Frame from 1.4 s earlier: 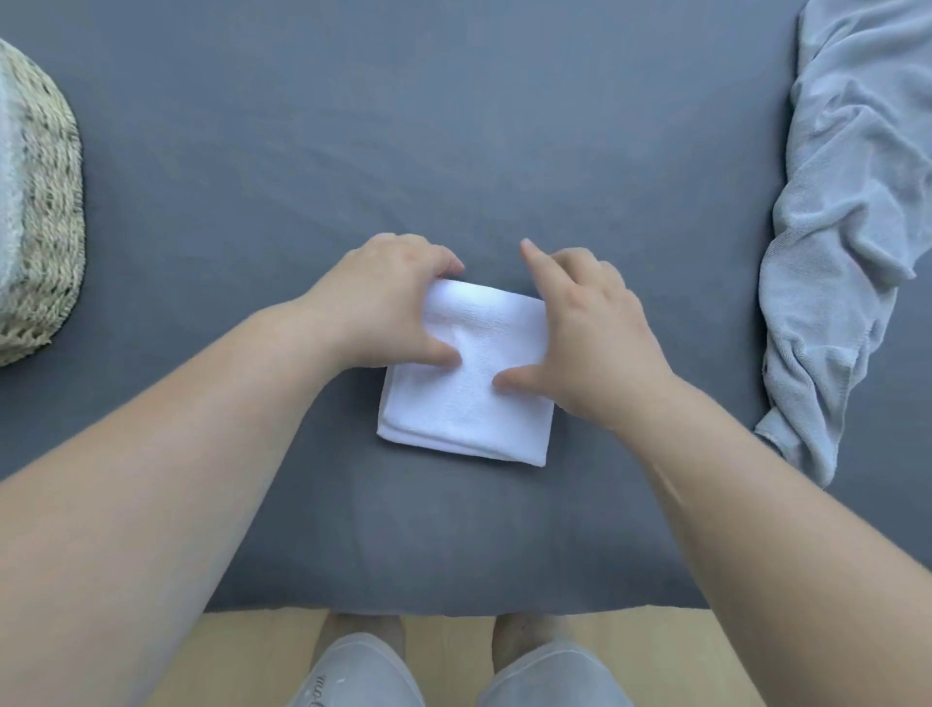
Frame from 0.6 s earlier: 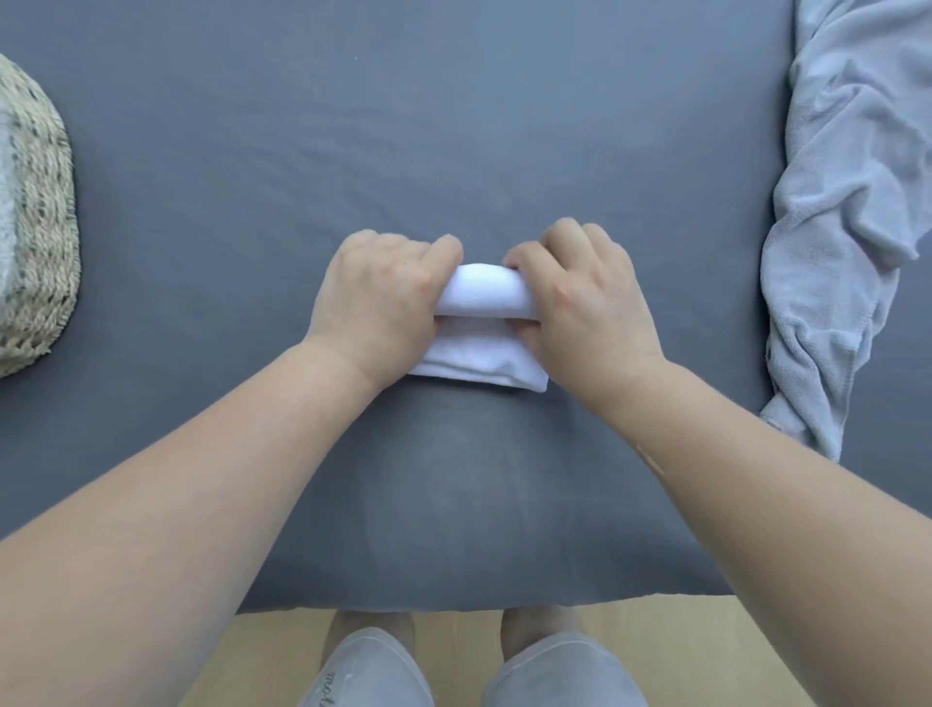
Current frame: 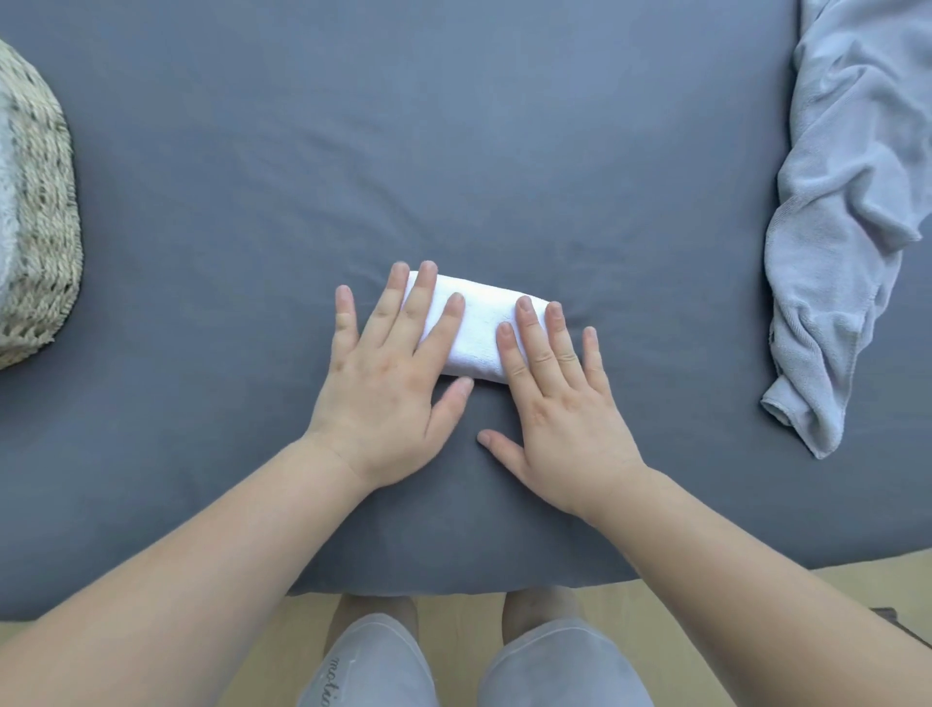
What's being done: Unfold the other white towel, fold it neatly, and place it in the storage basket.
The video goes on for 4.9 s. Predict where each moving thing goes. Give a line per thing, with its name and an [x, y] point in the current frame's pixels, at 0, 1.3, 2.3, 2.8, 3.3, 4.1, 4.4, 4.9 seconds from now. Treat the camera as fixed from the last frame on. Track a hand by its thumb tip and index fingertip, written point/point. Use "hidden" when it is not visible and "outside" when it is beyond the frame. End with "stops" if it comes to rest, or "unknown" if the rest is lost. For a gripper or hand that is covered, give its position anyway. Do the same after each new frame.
white towel: [475, 328] [479, 331] [340, 470] outside outside outside outside outside
left hand: [461, 375]/[449, 297] [480, 313]/[468, 252] [212, 558]/[178, 433] outside outside outside outside outside
right hand: [485, 428]/[510, 325] [478, 295]/[507, 236] [388, 432]/[442, 333] outside outside outside outside outside

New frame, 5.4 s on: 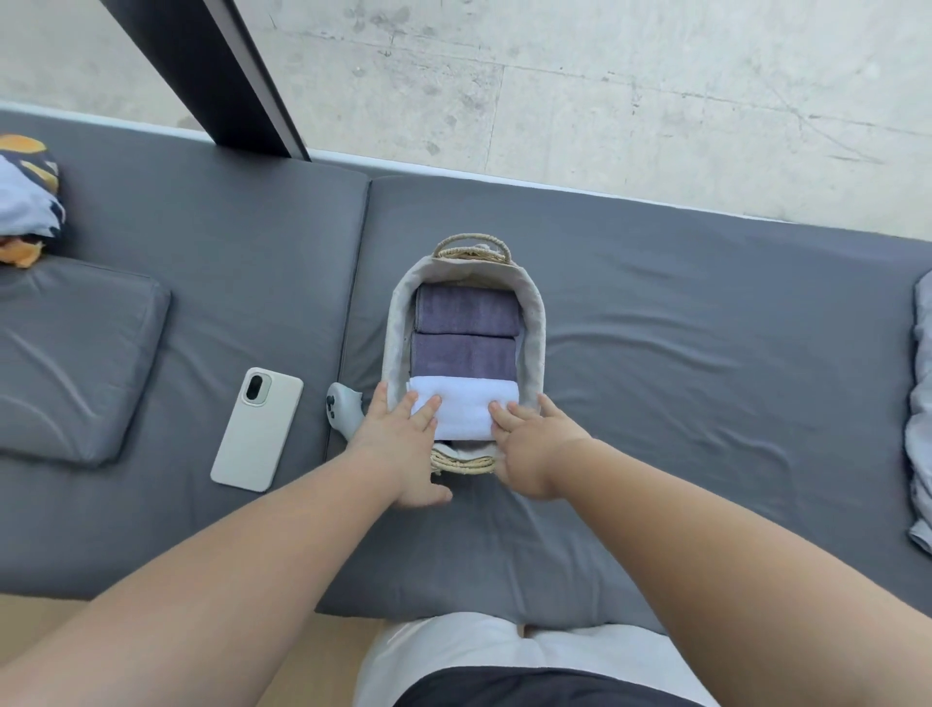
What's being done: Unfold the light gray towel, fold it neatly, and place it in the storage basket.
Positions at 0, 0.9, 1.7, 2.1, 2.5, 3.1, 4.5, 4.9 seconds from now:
light gray towel: [922, 408] [922, 408] [917, 394] outside outside outside [747, 543] [702, 474]
left hand: [451, 487]/[432, 409] [818, 490]/[767, 439] outside outside outside outside [768, 461]/[758, 481] [744, 378]/[726, 387]
right hand: [496, 454]/[492, 417] [880, 524]/[874, 472] outside outside outside outside [931, 489]/outside [875, 383]/[881, 389]

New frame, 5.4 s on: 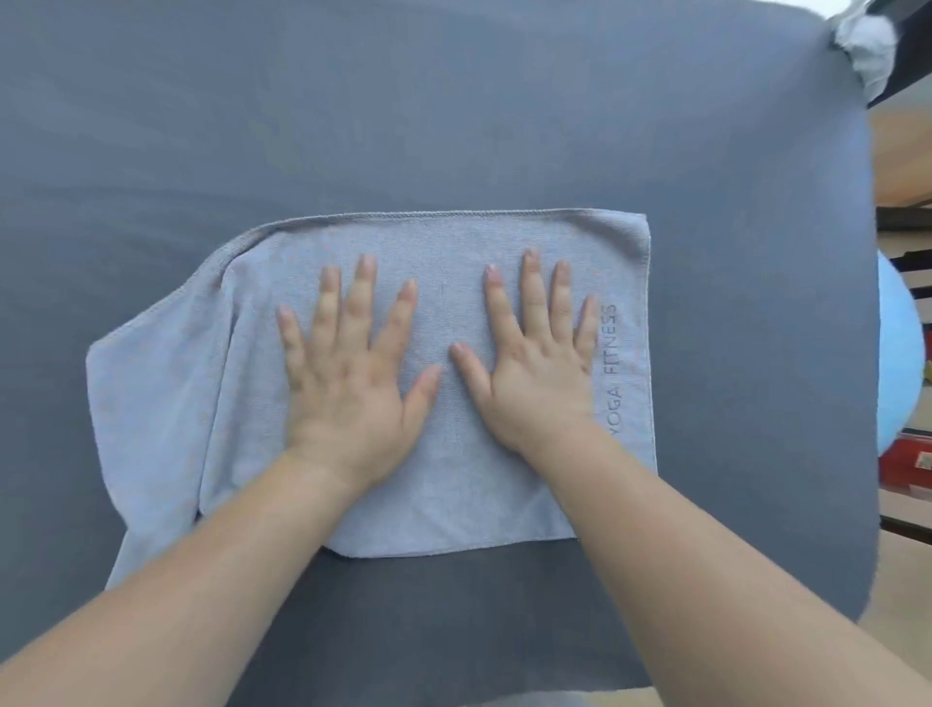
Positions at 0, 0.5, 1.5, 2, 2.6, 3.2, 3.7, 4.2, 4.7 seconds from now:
light gray towel: [393, 386] [400, 371] [368, 388] [335, 370] [292, 362] [276, 372] [246, 381] [230, 413] [404, 383]
left hand: [435, 365]/[404, 288] [495, 378]/[453, 285] [79, 369]/[62, 382] [32, 314]/outside [38, 491]/outside [22, 504]/outside outside [90, 520]/[42, 548] [456, 498]/[445, 509]
right hand: [458, 344]/[493, 269] [523, 320]/[570, 244] [262, 402]/[296, 317] [258, 397]/[296, 319] outside outside outside [1, 222]/outside [488, 226]/[454, 242]

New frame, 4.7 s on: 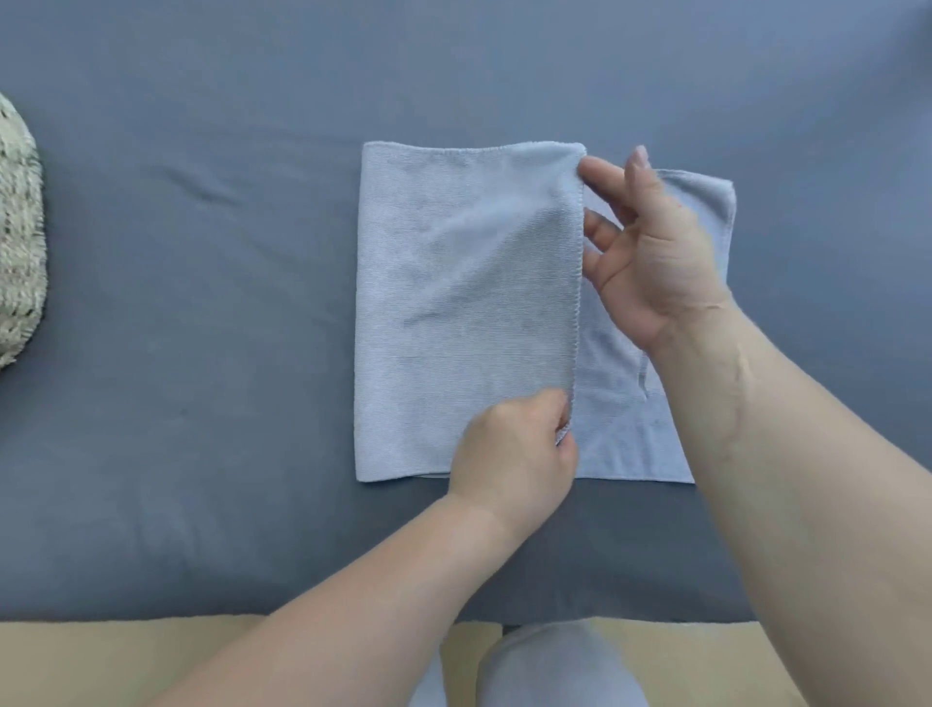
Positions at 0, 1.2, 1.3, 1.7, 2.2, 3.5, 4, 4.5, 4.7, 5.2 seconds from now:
light gray towel: [517, 313] [553, 320] [560, 319] [606, 316] [619, 312] [593, 316] [582, 283] stops
left hand: [555, 425]/[547, 433] [575, 440]/[571, 441] [580, 445]/[578, 445] [701, 453]/[696, 451] [707, 449]/[710, 446] [576, 353]/[507, 251] [560, 239]/[520, 158] [553, 215]/[496, 136] [550, 214]/[489, 136] [488, 147]/[489, 117]
right hand: [618, 163]/[572, 183] [576, 206]/[575, 225] [593, 203]/[578, 213] [752, 196]/[730, 184] [747, 224]/[743, 180] [618, 391]/[664, 316] [598, 255]/[633, 184] [591, 235]/[619, 155] [634, 178]/[678, 107] [691, 151]/[684, 142]

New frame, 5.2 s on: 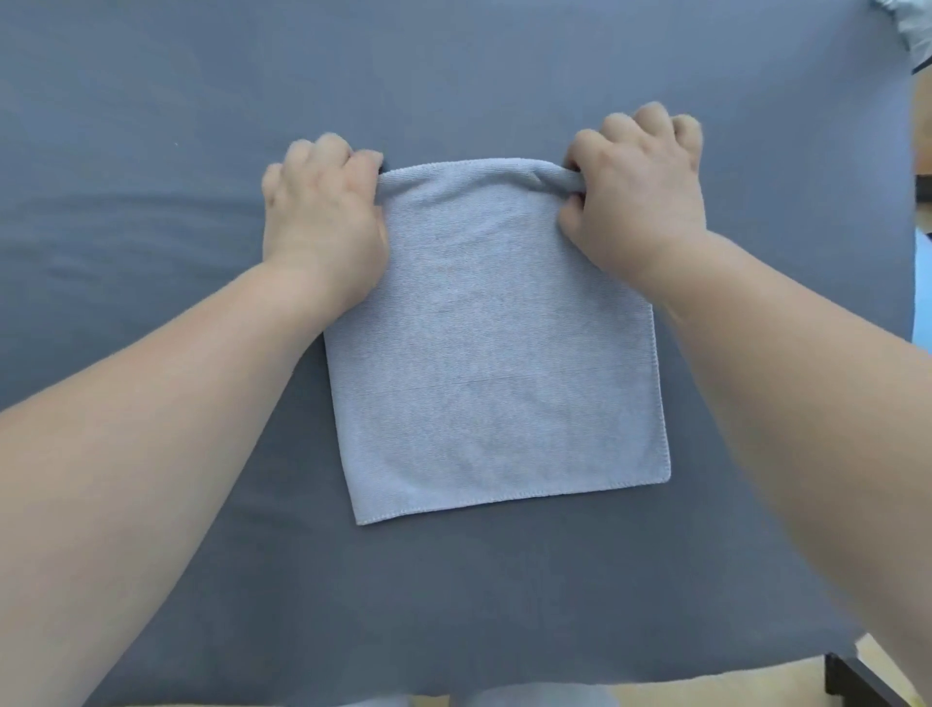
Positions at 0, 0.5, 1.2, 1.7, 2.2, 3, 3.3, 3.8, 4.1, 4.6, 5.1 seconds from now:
light gray towel: [495, 338] [494, 311] [495, 376] [493, 381] [493, 398] [495, 387] [491, 390] [494, 390] [495, 395] [495, 395] [524, 408]
left hand: [366, 199]/[369, 162] [330, 150]/[360, 135] [327, 446]/[362, 442] [334, 459]/[359, 463] [413, 398]/[408, 357] [444, 374]/[390, 274] [430, 376]/[400, 290] [429, 387]/[400, 309] [387, 413]/[354, 335] [382, 406]/[361, 336] [412, 438]/[425, 331]
right hand: [591, 188]/[586, 176] [657, 178]/[630, 161] [666, 422]/[632, 423] [648, 441]/[619, 439] [546, 388]/[564, 393] [546, 346]/[602, 261] [443, 385]/[464, 306] [542, 367]/[604, 294] [441, 410]/[500, 325] [435, 412]/[506, 324] [505, 379]/[521, 311]

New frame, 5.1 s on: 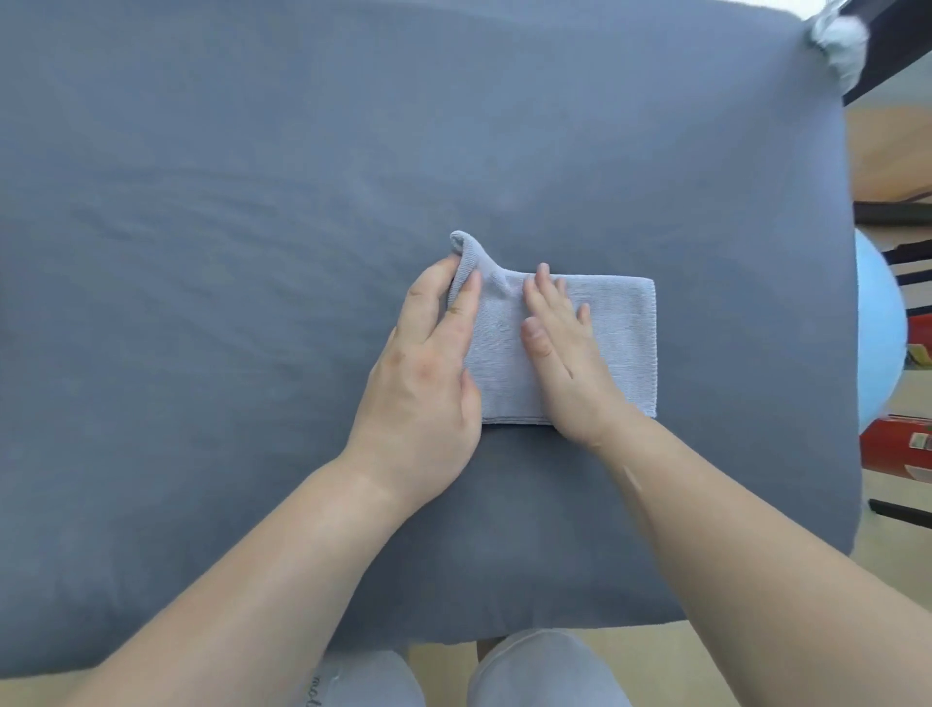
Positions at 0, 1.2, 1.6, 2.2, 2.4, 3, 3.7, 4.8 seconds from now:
light gray towel: [542, 344] [589, 347] [595, 350] [592, 348] [592, 349] [553, 375] [563, 363] [546, 383]
left hand: [447, 366]/[463, 268] [611, 371]/[580, 282] [631, 396]/[610, 291] [625, 412]/[589, 289] [569, 374]/[502, 311] [535, 329]/[533, 269] [491, 324]/[521, 322] [537, 371]/[533, 310]
right hand: [526, 318]/[533, 275] [657, 346]/[654, 341] [656, 361]/[666, 361] [592, 352]/[627, 293] [593, 352]/[621, 287] [596, 399]/[622, 351] [629, 353]/[610, 334] [555, 361]/[586, 303]

